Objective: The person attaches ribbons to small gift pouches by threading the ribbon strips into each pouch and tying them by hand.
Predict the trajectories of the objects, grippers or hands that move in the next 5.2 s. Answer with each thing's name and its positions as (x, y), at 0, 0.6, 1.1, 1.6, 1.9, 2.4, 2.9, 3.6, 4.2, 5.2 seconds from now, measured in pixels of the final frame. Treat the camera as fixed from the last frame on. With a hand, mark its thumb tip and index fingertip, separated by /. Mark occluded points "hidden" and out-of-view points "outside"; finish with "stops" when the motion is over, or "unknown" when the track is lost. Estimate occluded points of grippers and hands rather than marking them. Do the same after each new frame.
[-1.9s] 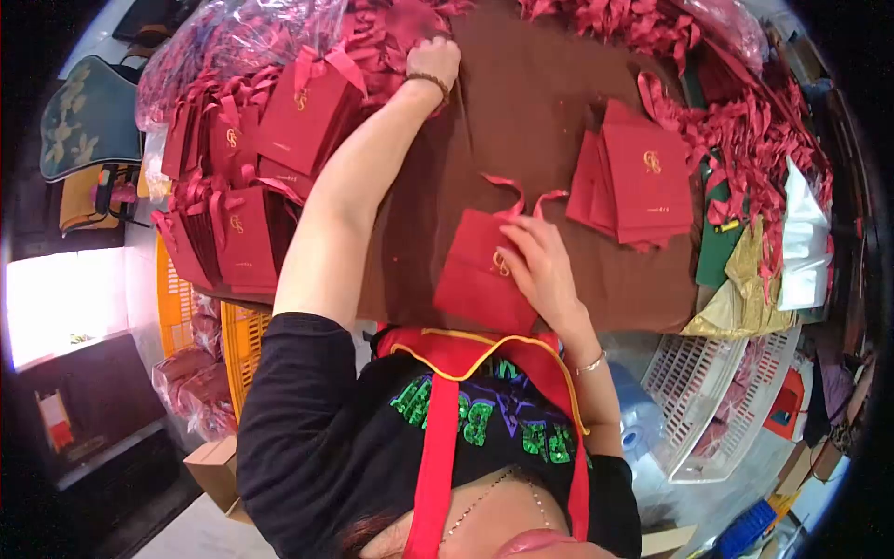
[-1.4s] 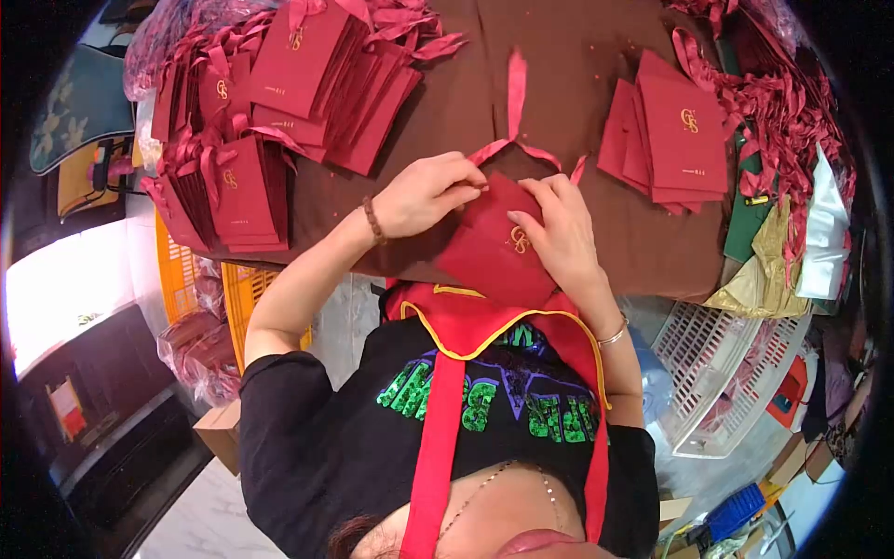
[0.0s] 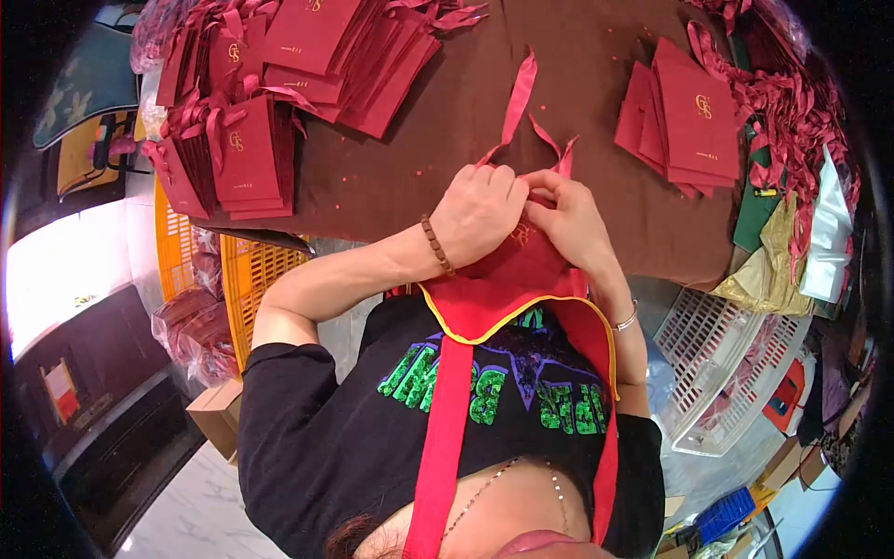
red paper gift pouch with gold logo: (517, 245) (499, 239) (492, 243) (492, 245) (496, 235) (505, 236) (509, 241) stops
red satin ribbon strip: (515, 109) (526, 110) (527, 122) (515, 178) (501, 154) (456, 165) (510, 168) (411, 141) (508, 187) (440, 172)
left hand: (506, 205)/(509, 198) (507, 185)/(504, 181) (515, 207)/(513, 203) (530, 152)/(521, 153) (524, 103)/(501, 89) (478, 117)/(487, 113) (524, 165)/(523, 179) (304, 129)/(308, 84) (498, 213)/(515, 179) (368, 123)/(378, 89)
right hand: (521, 206)/(519, 186) (522, 213)/(529, 192) (517, 229)/(525, 211) (512, 232)/(517, 212) (515, 221)/(523, 185) (523, 228)/(541, 188) (562, 240)/(574, 225) (569, 245)/(575, 232) stops

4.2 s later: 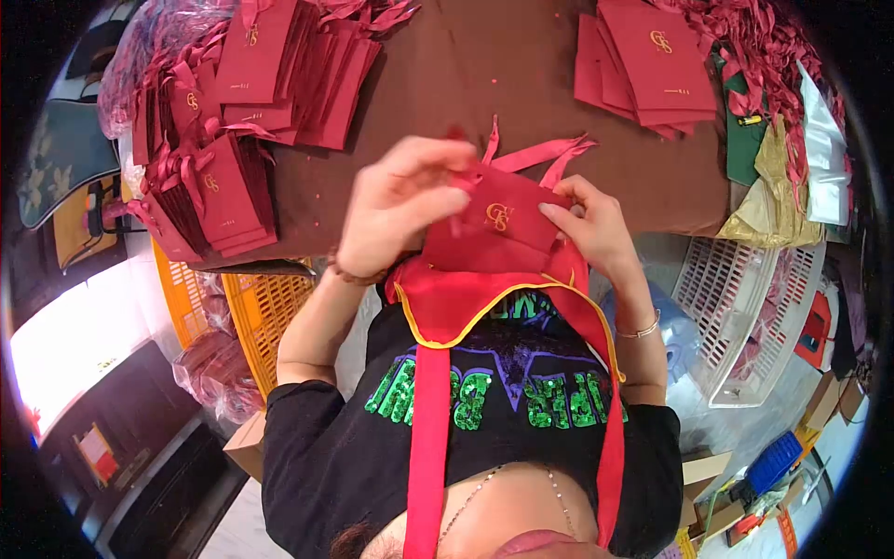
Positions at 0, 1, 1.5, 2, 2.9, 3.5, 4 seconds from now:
red paper gift pouch with gold logo: (493, 224) (494, 222) (513, 228) (512, 226) (489, 220) (491, 231) (483, 232)
red satin ribbon strip: (461, 165) (389, 166) (460, 158) (458, 155) (465, 149) (439, 157) (433, 170)
left hand: (456, 194)/(467, 156) (306, 136)/(309, 102) (505, 203)/(505, 192) (511, 212)/(518, 202) (513, 214)/(517, 207) (510, 215)/(507, 212) (511, 222)/(508, 214)
right hand: (547, 209)/(554, 201) (546, 208)/(550, 200) (543, 204)/(542, 198) (538, 206)/(535, 197) (539, 216)/(542, 201) (535, 217)/(535, 201) (526, 223)/(528, 208)

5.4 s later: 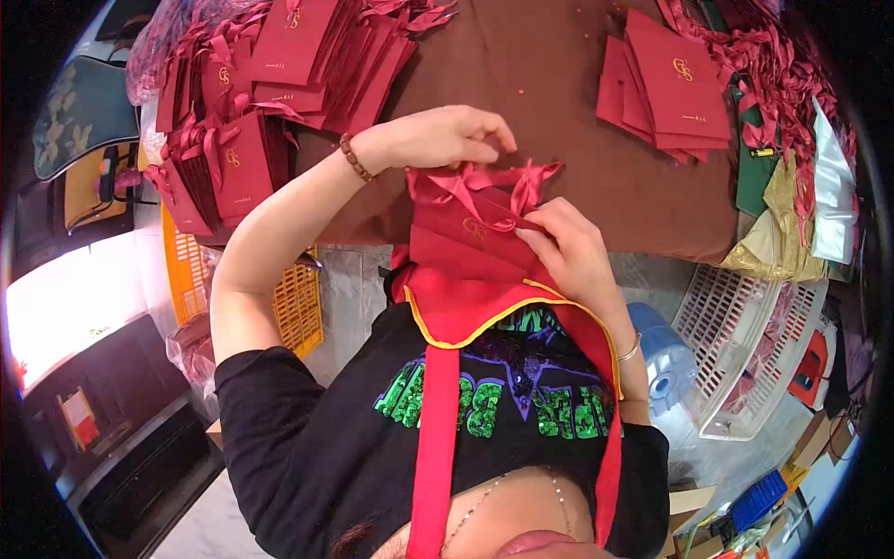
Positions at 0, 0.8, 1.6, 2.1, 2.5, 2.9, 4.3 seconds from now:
red paper gift pouch with gold logo: (469, 233) (457, 223) (433, 221) (472, 225) (495, 197) (498, 173) (285, 32)
red satin ribbon strip: (468, 200) (475, 184) (439, 173) (468, 217) (508, 143) (536, 129) hidden
left hand: (501, 147)/(507, 141) (534, 140)/(519, 145) (499, 129)/(492, 152) (501, 101)/(504, 125) (449, 46)/(443, 21) (444, 175)/(466, 126) (646, 51)/(626, 19)
right hand: (525, 232)/(531, 221) (519, 235)/(523, 221) (431, 237)/(415, 225) (496, 228)/(528, 154) (521, 199)/(561, 133) (555, 147)/(576, 120) (696, 138)/(719, 126)

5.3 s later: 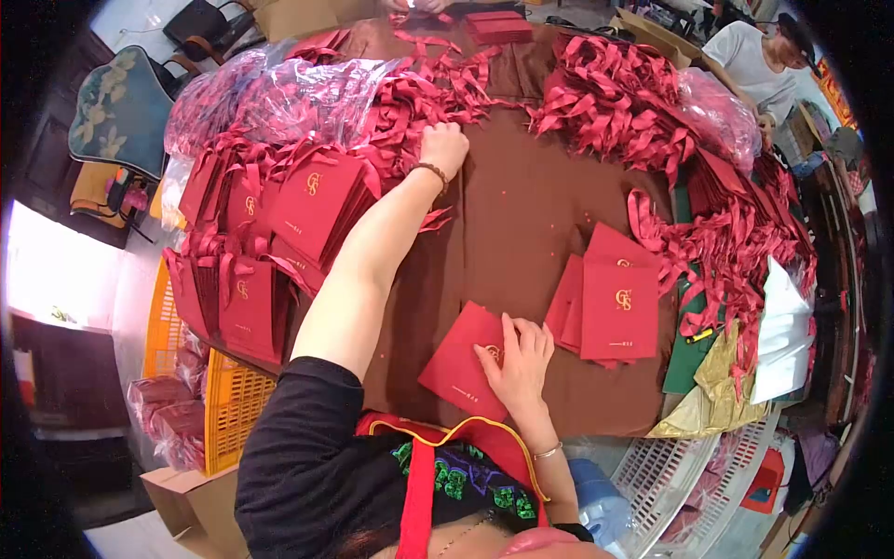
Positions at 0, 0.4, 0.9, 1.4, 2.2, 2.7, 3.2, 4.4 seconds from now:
red paper gift pouch with gold logo: (471, 363) (474, 371) (462, 375) (465, 384) (464, 387) (464, 388) (463, 390) (426, 426)
red satin ribbon strip: hidden (456, 206) (446, 276) (446, 282) (450, 288) (454, 285) (455, 285) (456, 327)
left hand: (455, 144)/(452, 142) (490, 285)/(487, 282) (436, 343)/(447, 333) (450, 352)/(454, 342) (464, 352)/(462, 350) (463, 350)/(456, 350) (466, 352)/(459, 350) (429, 408)/(430, 403)
right hand: (482, 348)/(508, 317) (479, 358)/(501, 323) (470, 360)/(485, 332) (481, 355)/(480, 339) (480, 359)/(477, 344) (483, 358)/(483, 343) (480, 363)/(477, 344) (451, 419)/(448, 410)

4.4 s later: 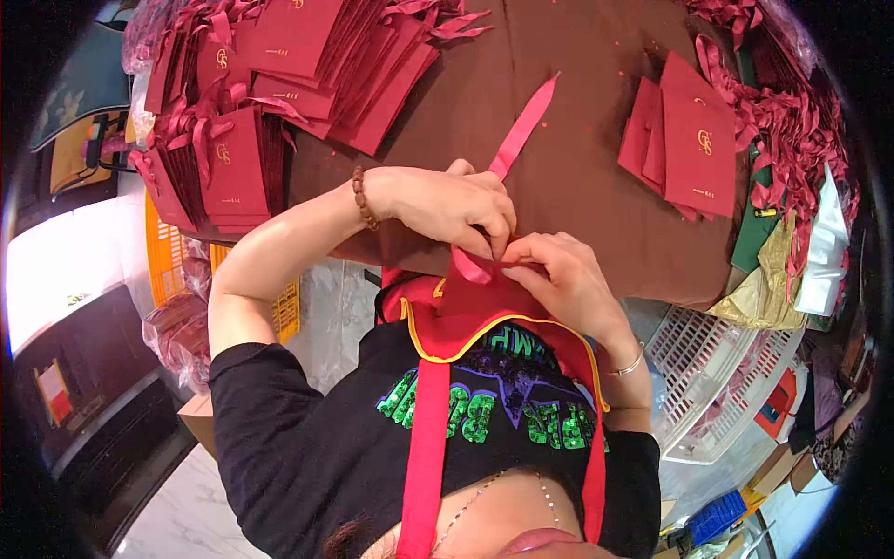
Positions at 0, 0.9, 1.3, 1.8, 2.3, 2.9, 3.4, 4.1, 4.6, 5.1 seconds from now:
red paper gift pouch with gold logo: (482, 282) (491, 279) (507, 269) (513, 273) (518, 279) (496, 269) (493, 271) (512, 276) stops
red satin ribbon strip: (515, 144) (504, 247) (470, 262) (461, 269) (420, 254) (435, 202) (474, 212) (444, 204) (449, 207) (447, 211)
left hand: (484, 257)/(483, 251) (508, 205)/(498, 203) (491, 174)/(482, 166) (419, 317)/(427, 296) (335, 278)/(344, 240) (399, 155)/(413, 140) (517, 153)/(516, 142) (525, 250)/(531, 247) (527, 267)/(532, 256) (524, 266)/(534, 259)
right hand: (515, 272)/(512, 258) (518, 293)/(515, 281) (536, 244)/(546, 222) (558, 268)/(572, 245) (574, 282)/(581, 264) (546, 261)/(544, 244) (542, 262)/(542, 247) (544, 260)/(543, 249) (546, 268)/(556, 257) (544, 270)/(551, 257)

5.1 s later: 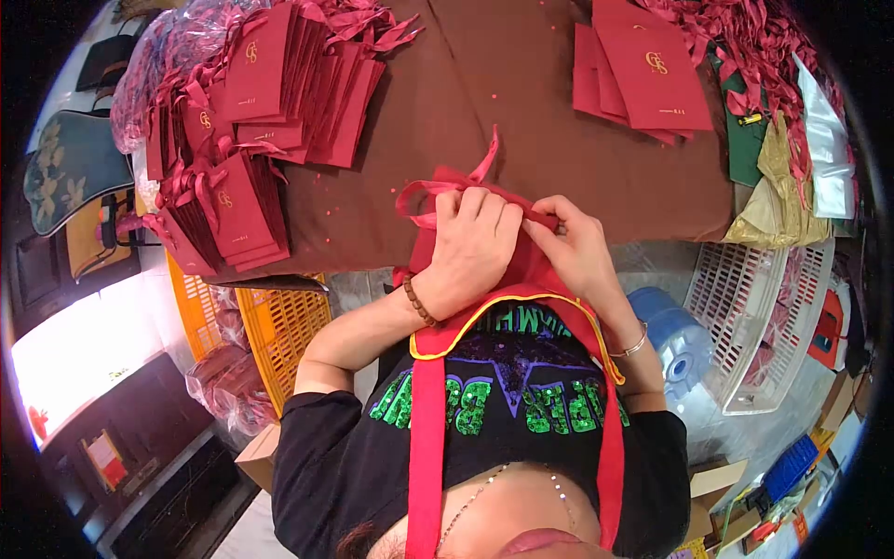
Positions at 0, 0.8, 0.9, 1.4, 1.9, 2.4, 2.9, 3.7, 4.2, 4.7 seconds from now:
red paper gift pouch with gold logo: (500, 240) (492, 257) (490, 263) (450, 269) (455, 264) (444, 259) (447, 254) (504, 161) (494, 162) (499, 156)
red satin ribbon strip: (418, 194) (403, 211) (392, 219) (441, 257) (454, 257) (451, 279) (449, 217) (511, 77) stops
left hand: (505, 228)/(512, 218) (500, 229)/(504, 208) (498, 231)/(500, 209) (489, 220)/(475, 223) (495, 216)/(486, 217) (477, 175)/(465, 183) (474, 84)/(471, 103) (442, 102)/(441, 63) outside outside
right hand: (528, 228)/(534, 216) (526, 237)/(525, 221) (519, 242)/(519, 224) (497, 246)/(507, 228) (504, 240)/(512, 231) (489, 248)/(494, 236) (482, 247)/(494, 224) (610, 152)/(620, 150) (487, 139)/(484, 120) (488, 137)/(486, 118)

